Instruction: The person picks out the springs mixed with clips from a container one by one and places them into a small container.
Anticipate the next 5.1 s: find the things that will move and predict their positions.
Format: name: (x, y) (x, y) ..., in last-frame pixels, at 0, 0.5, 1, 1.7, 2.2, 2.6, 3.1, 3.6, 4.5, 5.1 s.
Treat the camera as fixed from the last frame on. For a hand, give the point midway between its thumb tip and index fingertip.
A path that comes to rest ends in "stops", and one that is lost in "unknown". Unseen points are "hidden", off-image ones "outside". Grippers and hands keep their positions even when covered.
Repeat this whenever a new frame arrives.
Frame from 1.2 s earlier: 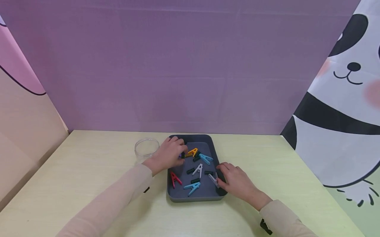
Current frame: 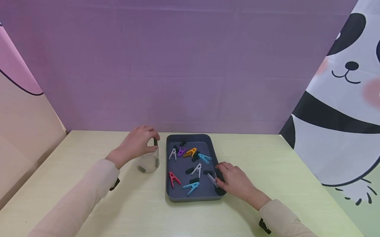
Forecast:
black coil spring: (156, 142) (148, 144) (147, 144) (144, 163) stops
left hand: (167, 144) (159, 145) (158, 146) (158, 146) (160, 143) (168, 143) (178, 151) (188, 162) (196, 169) (196, 170)

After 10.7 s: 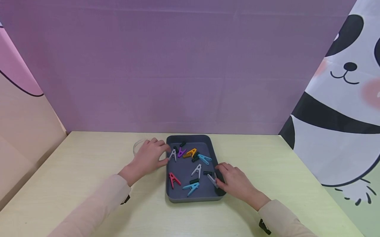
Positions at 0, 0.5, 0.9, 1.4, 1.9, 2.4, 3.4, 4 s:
left hand: (177, 155) (189, 165) (196, 174) (200, 178) (200, 178) (200, 178) (197, 173) unknown

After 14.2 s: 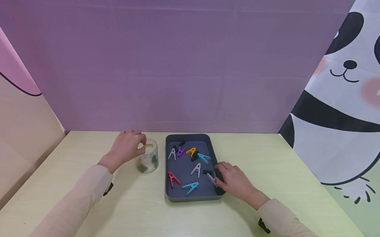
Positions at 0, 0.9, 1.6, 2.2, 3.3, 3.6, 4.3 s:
gold coil spring: (148, 145) hidden hidden hidden (140, 162) stops
left hand: (153, 145) (158, 145) (164, 142) (174, 146) (195, 158) (198, 158) (200, 158)

